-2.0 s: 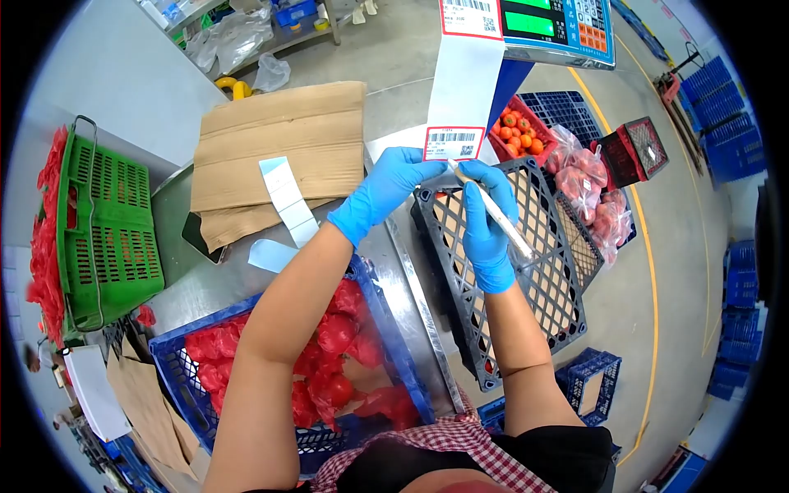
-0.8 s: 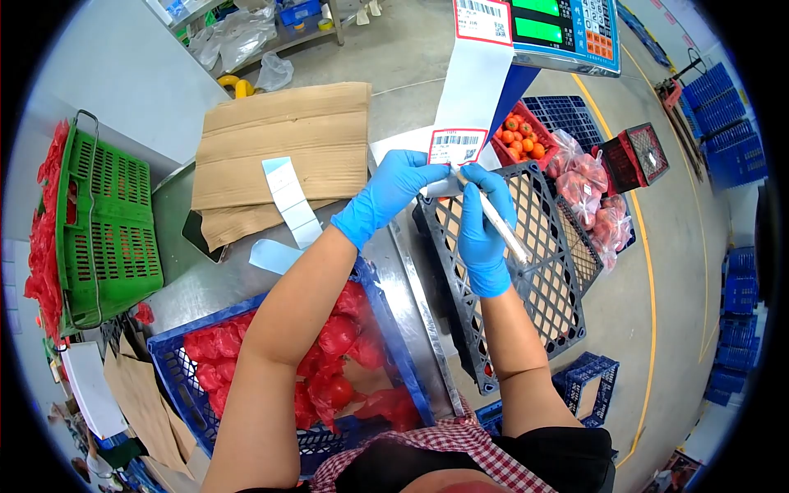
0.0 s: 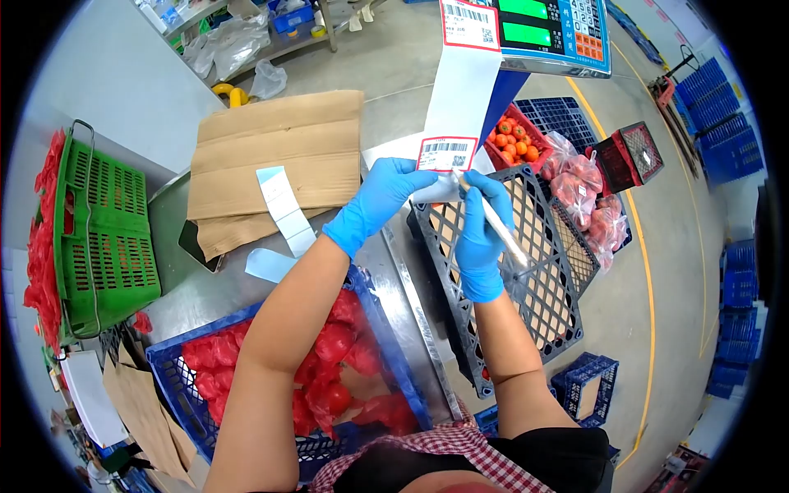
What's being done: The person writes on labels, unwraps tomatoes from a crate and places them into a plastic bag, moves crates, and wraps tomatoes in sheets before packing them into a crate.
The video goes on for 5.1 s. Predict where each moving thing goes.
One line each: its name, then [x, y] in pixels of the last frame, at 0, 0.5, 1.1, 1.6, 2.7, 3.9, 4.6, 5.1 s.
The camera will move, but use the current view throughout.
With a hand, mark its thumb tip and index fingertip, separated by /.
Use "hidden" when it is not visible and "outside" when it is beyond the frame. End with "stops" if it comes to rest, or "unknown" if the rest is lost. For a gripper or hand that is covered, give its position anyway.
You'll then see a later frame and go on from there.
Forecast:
white marker pen: [496, 223] [515, 275] [303, 184] [285, 161] [467, 244] [388, 233] [286, 278] hidden
strip of white labels with blue backing: [288, 222] [288, 222] [291, 221] [280, 218] [293, 240] [271, 207] [262, 226] [251, 208]
small white sticker label: [438, 190] hidden hidden [274, 160] [457, 221] [510, 269] stops
left hand: [436, 173]/[441, 171] [390, 163]/[394, 142] [258, 197]/[254, 206] [278, 200]/[280, 197] [294, 234]/[303, 228] [251, 177]/[250, 168] [220, 171]/[204, 162] [433, 263]/[443, 241]
right hand: [472, 194]/[469, 179] [511, 235]/[508, 214] [302, 190]/[303, 170] [284, 165]/[288, 150] [471, 231]/[478, 221] [411, 233]/[392, 204] [439, 274]/[434, 269] [542, 380]/[529, 377]

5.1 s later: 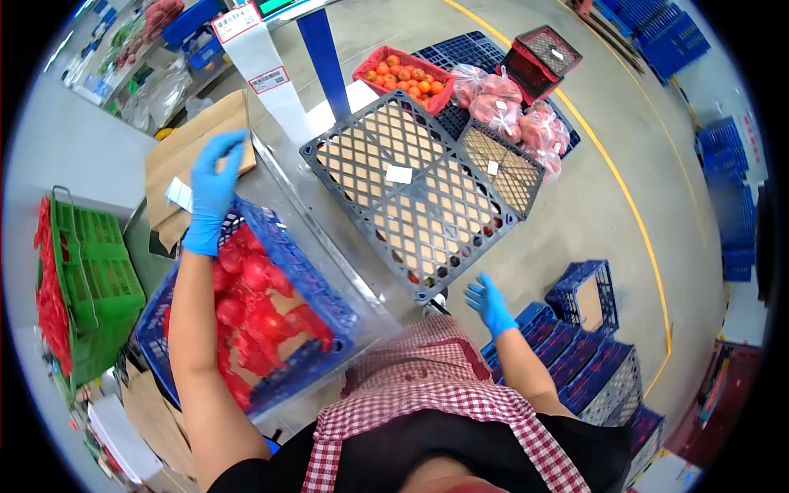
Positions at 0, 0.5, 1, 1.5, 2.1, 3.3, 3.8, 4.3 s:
small white sticker label: [398, 174] [398, 174] [399, 174] [397, 176] [397, 178] [519, 151] [509, 149] [509, 149]
black crate with lattice lid: [409, 191] [407, 192] [407, 200] [407, 204] [403, 202] [513, 166] [509, 165] [502, 158]
left hand: [239, 150]/[242, 136] [363, 146]/[362, 138] [361, 113]/[351, 115] [367, 107]/[353, 122] [370, 103]/[349, 121] [480, 106]/[473, 120] [483, 113]/[475, 116] [493, 213]/[488, 212]
right hand: [483, 274]/[474, 277] [491, 237]/[476, 245] [510, 216]/[498, 221] [518, 219]/[500, 228] [486, 233]/[473, 239] [570, 175]/[565, 179] [565, 177]/[558, 188] [554, 232]/[550, 239]

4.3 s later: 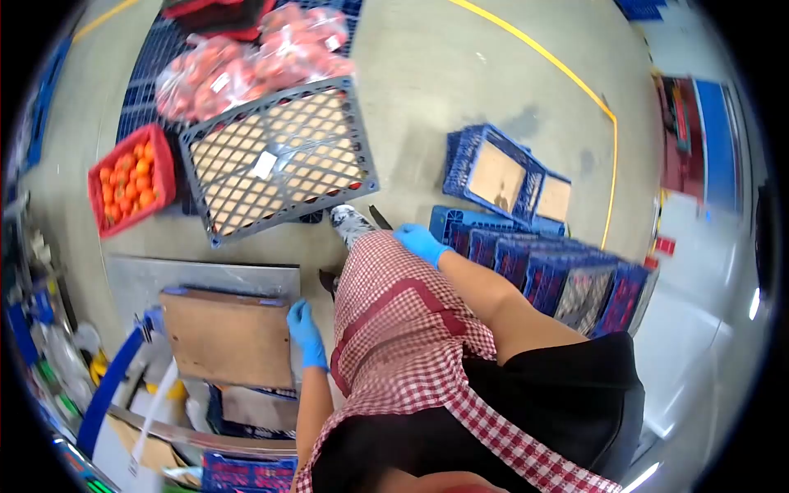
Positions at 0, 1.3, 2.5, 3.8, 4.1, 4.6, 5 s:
empty blue plastic crate: [496, 173] [497, 173] [533, 157] [315, 447] [288, 423] [265, 411] [246, 391]
stained cardboard sheet: [497, 176] [492, 170] [545, 136] [304, 408] [293, 400] [268, 398] [248, 378]
left hand: [307, 305]/[303, 301] [419, 293]/[418, 296] [433, 250]/[423, 246] [364, 455]/[323, 458] [355, 443]/[318, 448] [309, 437]/[287, 437] [284, 418]/[275, 413]
right hand: [394, 235]/[397, 236] [465, 154]/[467, 155] [555, 184]/[548, 178] [432, 389]/[400, 398] [369, 339]/[335, 325] [320, 338]/[284, 333] [312, 334]/[293, 335]

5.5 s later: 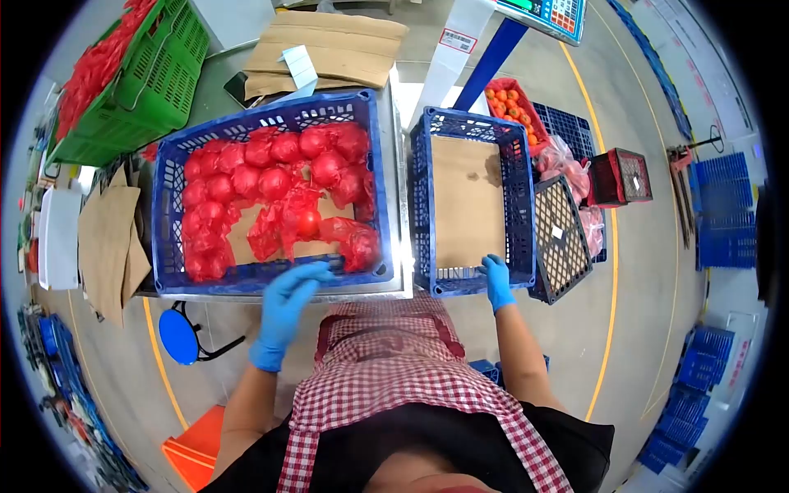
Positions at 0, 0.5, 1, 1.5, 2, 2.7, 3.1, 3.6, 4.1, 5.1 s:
stained cardboard sheet: [467, 202] [464, 194] [464, 200] [463, 205] [548, 300] [566, 346] [558, 355] [568, 332] [522, 223] [577, 403]
plain brown paper sheet: [108, 244] [108, 244] [108, 244] [103, 251] [110, 238] [352, 111] [484, 195] [467, 193] stops
left hand: [317, 284]/[327, 269] [242, 305]/[245, 290] [158, 332]/[162, 325] [116, 300]/[133, 286] [110, 276]/[111, 271] [283, 127]/[296, 115] [483, 174]/[476, 177] [461, 191]/[459, 195] [427, 236]/[433, 234] [440, 263]/[445, 256]
right hand: [486, 258]/[487, 256] [441, 263]/[443, 260] [440, 228]/[432, 235] [458, 198]/[448, 196] [534, 367]/[535, 358] [539, 395]/[540, 387] [535, 401]/[533, 393] [542, 383]/[541, 375] [536, 291]/[541, 284] [583, 391]/[579, 379]

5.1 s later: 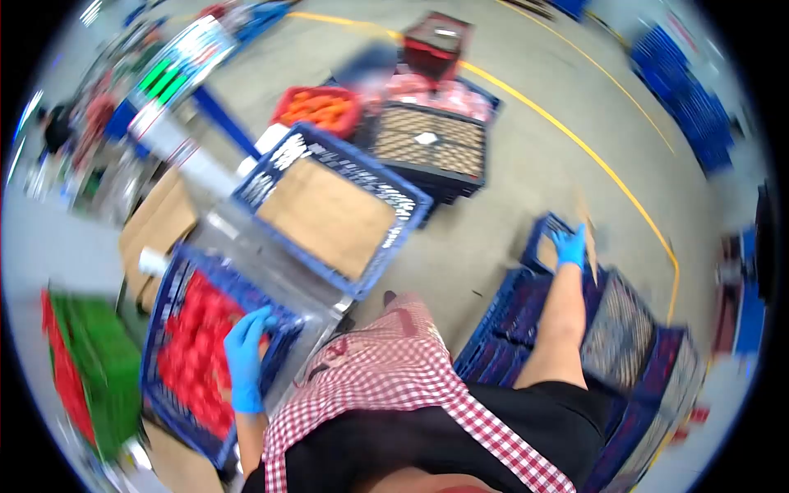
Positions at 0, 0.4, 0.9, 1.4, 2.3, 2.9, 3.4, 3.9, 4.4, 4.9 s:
bunch of red plastic wrappers: hidden [216, 336] [216, 336] [262, 358] [224, 335] [205, 330] [252, 355] [206, 333] [251, 408] [249, 407]
bunch of red plastic wrappers: hidden hidden [201, 378] [248, 369] [202, 338] [183, 326] [187, 339] [213, 303] [203, 328] [217, 317]
red tomato: hidden hidden hidden hidden hidden [162, 352] [164, 359] [163, 371] stops
red tomato: hidden hidden hidden hidden hidden hidden hidden [191, 335] [175, 347] [175, 347]
left hand: [259, 321]/[265, 310] [211, 400]/[208, 391] [204, 381]/[177, 370] [217, 384]/[204, 368] [189, 370]/[176, 358] [163, 364]/[163, 363] [203, 381]/[194, 373] [173, 374]/[170, 366] [196, 401]/[192, 388] [206, 398]/[201, 389]
right hand: [579, 227]/[567, 221] [398, 249]/[392, 252] [198, 373]/[182, 351] [227, 382]/[221, 370] [208, 350]/[206, 347] [182, 327]/[171, 299] [171, 320]/[172, 313] [207, 328]/[202, 320] [193, 345]/[184, 332] [222, 349]/[216, 349]

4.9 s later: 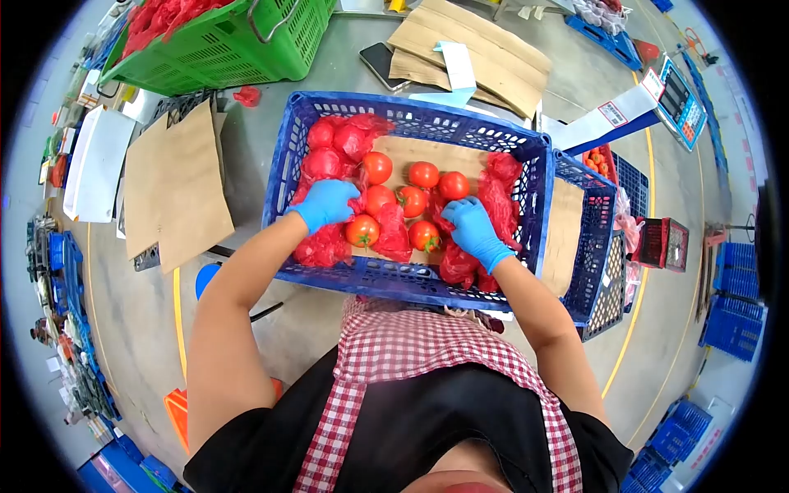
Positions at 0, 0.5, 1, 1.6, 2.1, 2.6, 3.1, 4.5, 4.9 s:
bunch of red plastic wrappers: [322, 237] [321, 199] [312, 227] [320, 227] [354, 223] [401, 246] [362, 265] [284, 172] outside
bunch of red plastic wrappers: [496, 210] [508, 233] [510, 193] [538, 237] [560, 263] [560, 270] [557, 268] hidden hidden
red tomato: [445, 217] [469, 212] stops
red tomato: [457, 263] [453, 259] [465, 244] stops
left hand: [352, 210]/[356, 196] [340, 157]/[329, 141] [336, 241]/[336, 209] [333, 189]/[332, 177] [417, 205]/[402, 186] [439, 226]/[441, 200] [391, 246]/[386, 194] [291, 140]/[316, 125] outside
right hand: [453, 223]/[445, 212] [451, 264]/[461, 237] [526, 171]/[523, 150] [495, 250]/[491, 245] [511, 270]/[500, 259] [509, 273]/[502, 259] [508, 272]/[501, 256] [306, 131]/[286, 95] [407, 130]/[422, 103]

